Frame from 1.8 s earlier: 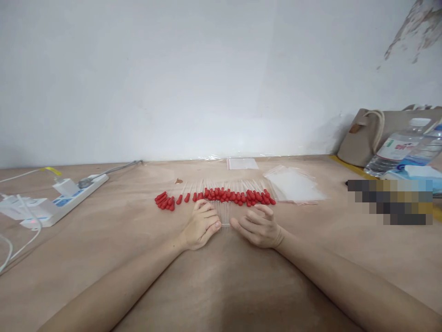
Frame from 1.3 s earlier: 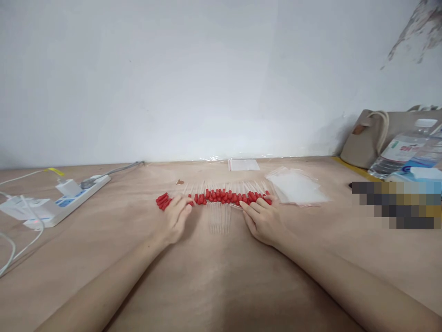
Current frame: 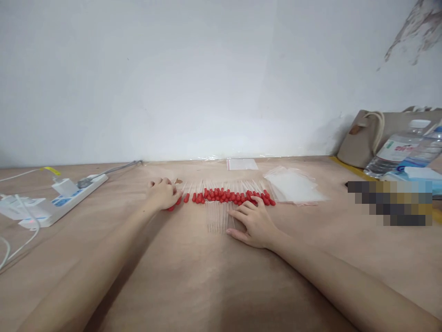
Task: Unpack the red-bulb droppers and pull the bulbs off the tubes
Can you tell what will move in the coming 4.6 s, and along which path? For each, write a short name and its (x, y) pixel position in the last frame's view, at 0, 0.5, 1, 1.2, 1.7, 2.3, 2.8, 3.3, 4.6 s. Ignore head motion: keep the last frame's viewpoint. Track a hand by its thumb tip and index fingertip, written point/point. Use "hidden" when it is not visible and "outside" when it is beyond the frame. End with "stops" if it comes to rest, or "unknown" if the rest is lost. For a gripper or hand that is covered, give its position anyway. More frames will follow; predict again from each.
red rubber bulb: (179, 200) (189, 186) (220, 218) (222, 219) (220, 224) (163, 184) (156, 193) hidden hidden
clear dropper tube: (184, 188) (199, 175) (232, 217) (231, 218) (228, 224) (240, 209) (236, 217) (234, 219) hidden
red rubber bulb: (186, 198) (186, 198) (186, 198) (186, 198) (186, 198) (186, 198) (186, 198) (186, 198) (219, 225)
clear dropper tube: (190, 187) (190, 187) (190, 187) (190, 187) (190, 187) (190, 187) (190, 187) (190, 187) (230, 224)
left hand: (182, 192)/(175, 198) (190, 186)/(186, 187) (223, 220)/(223, 215) (225, 222)/(227, 215) (221, 223)/(218, 227) (165, 185)/(168, 183) (167, 194)/(162, 195) (182, 193)/(177, 196) (222, 228)/(223, 221)
right hand: (230, 232)/(229, 215) (240, 215)/(241, 196) (236, 222)/(232, 212) (235, 218)/(232, 218) (235, 225)/(233, 224) (250, 214)/(243, 209) (241, 218)/(239, 216) (232, 234)/(233, 217) (234, 223)/(231, 222)

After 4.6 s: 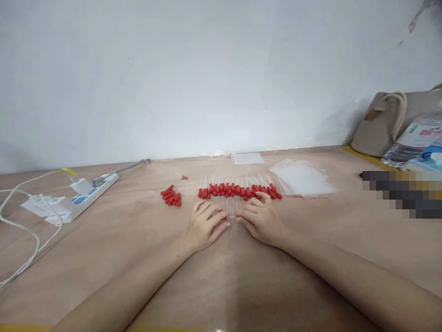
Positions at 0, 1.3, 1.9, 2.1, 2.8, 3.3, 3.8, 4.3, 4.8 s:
red rubber bulb: (224, 219) (158, 183) (161, 193) (161, 193) hidden hidden hidden hidden hidden
clear dropper tube: (234, 218) (246, 205) (242, 209) (241, 210) hidden hidden hidden hidden hidden
red rubber bulb: (200, 194) (200, 194) (200, 194) (200, 194) (198, 193) (193, 184) (216, 213) (220, 221) (218, 227)
clear dropper tube: hidden (203, 182) (203, 182) (203, 182) (201, 181) (201, 172) (231, 212) (229, 221) (228, 226)
left hand: (227, 221)/(228, 214) (164, 184)/(162, 178) (172, 193)/(169, 192) (172, 193)/(168, 195) (201, 189)/(196, 198) (194, 186)/(192, 185) (213, 216)/(215, 212) (222, 221)/(223, 218) (218, 224)/(218, 228)
right hand: (238, 217)/(236, 216) (254, 207)/(249, 207) (242, 213)/(242, 206) (237, 217)/(240, 204) (244, 211)/(240, 202) (249, 207)/(244, 195) (238, 216)/(232, 208) (230, 223)/(229, 222) (234, 225)/(233, 223)

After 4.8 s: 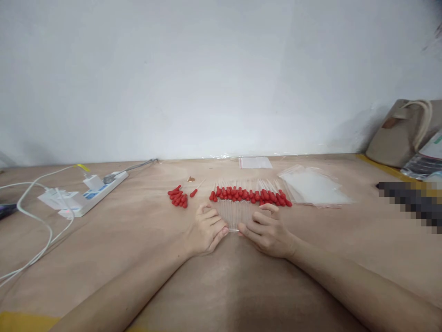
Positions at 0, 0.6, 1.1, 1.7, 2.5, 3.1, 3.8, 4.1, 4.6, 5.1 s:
red rubber bulb: (225, 231) (180, 186) (168, 193) hidden hidden hidden hidden hidden hidden hidden
clear dropper tube: (235, 231) (252, 208) (254, 214) (250, 217) hidden hidden hidden hidden hidden hidden
red rubber bulb: (193, 193) (193, 193) (193, 193) (193, 193) (201, 184) (229, 214) (232, 227) (230, 228) (176, 176) (169, 184)
clear dropper tube: (202, 184) (202, 184) (202, 184) (202, 184) (210, 171) (243, 213) (240, 228) (240, 229) (260, 207) (255, 215)
left hand: (226, 228)/(225, 231) (179, 189)/(186, 184) (177, 190)/(177, 190) (182, 185)/(181, 185) (203, 184)/(200, 185) (229, 217)/(231, 212) (232, 225)/(229, 229) (231, 224)/(223, 236) (173, 179)/(179, 179) (173, 184)/(170, 184)
right hand: (243, 230)/(241, 228) (264, 213)/(257, 208) (261, 214)/(257, 213) (247, 226)/(249, 212) (255, 234)/(249, 214) (251, 221)/(246, 208) (244, 228)/(244, 228) (250, 231)/(247, 232) (271, 213)/(263, 207) (258, 218)/(258, 218)

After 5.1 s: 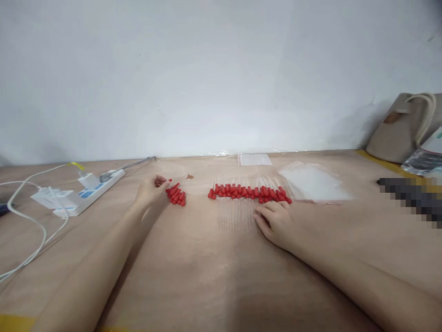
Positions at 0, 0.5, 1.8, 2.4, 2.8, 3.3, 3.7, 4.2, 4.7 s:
red rubber bulb: (211, 195) (211, 195) (207, 201) (225, 223) (227, 235) (181, 186) (171, 189) (171, 191) hidden
clear dropper tube: hidden (214, 183) (222, 191) (237, 223) (236, 236) (255, 203) (259, 214) (254, 216) hidden
left hand: (170, 182)/(167, 182) (169, 181)/(169, 185) (208, 204)/(206, 203) (230, 228)/(230, 219) (229, 236)/(225, 235) (178, 190)/(186, 190) (179, 190)/(177, 190) (180, 188)/(176, 192) (208, 192)/(206, 193)
right hand: (258, 215)/(257, 216) (255, 215)/(255, 211) (259, 212)/(258, 194) (243, 224)/(239, 223) (244, 234)/(241, 233) (268, 208)/(262, 205) (266, 211)/(263, 211) (252, 223)/(254, 213) (254, 217)/(254, 203)

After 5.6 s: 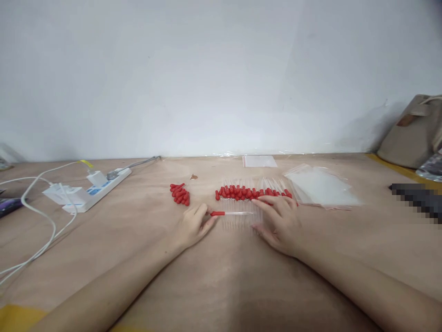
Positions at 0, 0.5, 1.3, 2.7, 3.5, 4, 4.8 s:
red rubber bulb: (217, 213) (225, 220) (226, 237) hidden hidden hidden hidden
clear dropper tube: (239, 213) (241, 222) (238, 238) (259, 217) hidden hidden hidden
red rubber bulb: (218, 196) (218, 196) (218, 196) (218, 196) (218, 196) (217, 196) (225, 212)
clear dropper tube: hidden hidden hidden hidden (218, 185) (219, 185) (241, 199)
left hand: (213, 217)/(210, 216) (224, 225)/(226, 216) (223, 235)/(220, 240) (207, 200)/(203, 201) (205, 193)/(207, 192) (213, 191)/(207, 196) (223, 217)/(218, 216)
right hand: (256, 222)/(253, 203) (246, 223)/(242, 221) (256, 237)/(247, 239) (254, 225)/(258, 213) (259, 220)/(258, 211) (259, 220)/(259, 212) (258, 219)/(256, 197)

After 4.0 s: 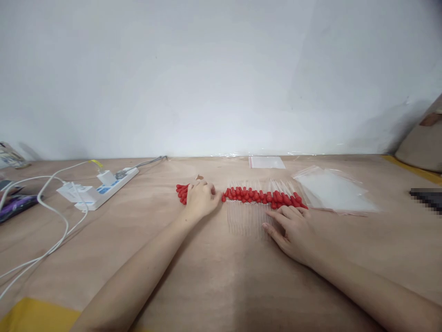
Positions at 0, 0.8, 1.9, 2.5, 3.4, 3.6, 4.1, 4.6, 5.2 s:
red rubber bulb: (224, 197) (233, 215) (239, 242) (217, 202) (197, 202) (198, 201) (194, 200) stops
clear dropper tube: (225, 186) (249, 201) (250, 244) (268, 209) (269, 222) hidden hidden hidden hidden
clear dropper with red bulb: hidden hidden hidden (228, 189) (228, 189) (228, 189) (229, 190) (229, 188) (240, 214)
left hand: (220, 192)/(213, 197) (230, 219)/(225, 218) (242, 241)/(237, 246) (223, 202)/(225, 202) (206, 206)/(204, 204) (207, 203)/(205, 201) (239, 198)/(232, 193) (234, 190)/(232, 192) (220, 222)/(223, 219)
right hand: (267, 223)/(267, 215) (267, 223)/(265, 200) (265, 245)/(257, 245) (275, 213)/(274, 216) (259, 236)/(260, 220) (258, 238)/(260, 222) (263, 230)/(261, 219) (270, 224)/(261, 222) (263, 220)/(260, 198)

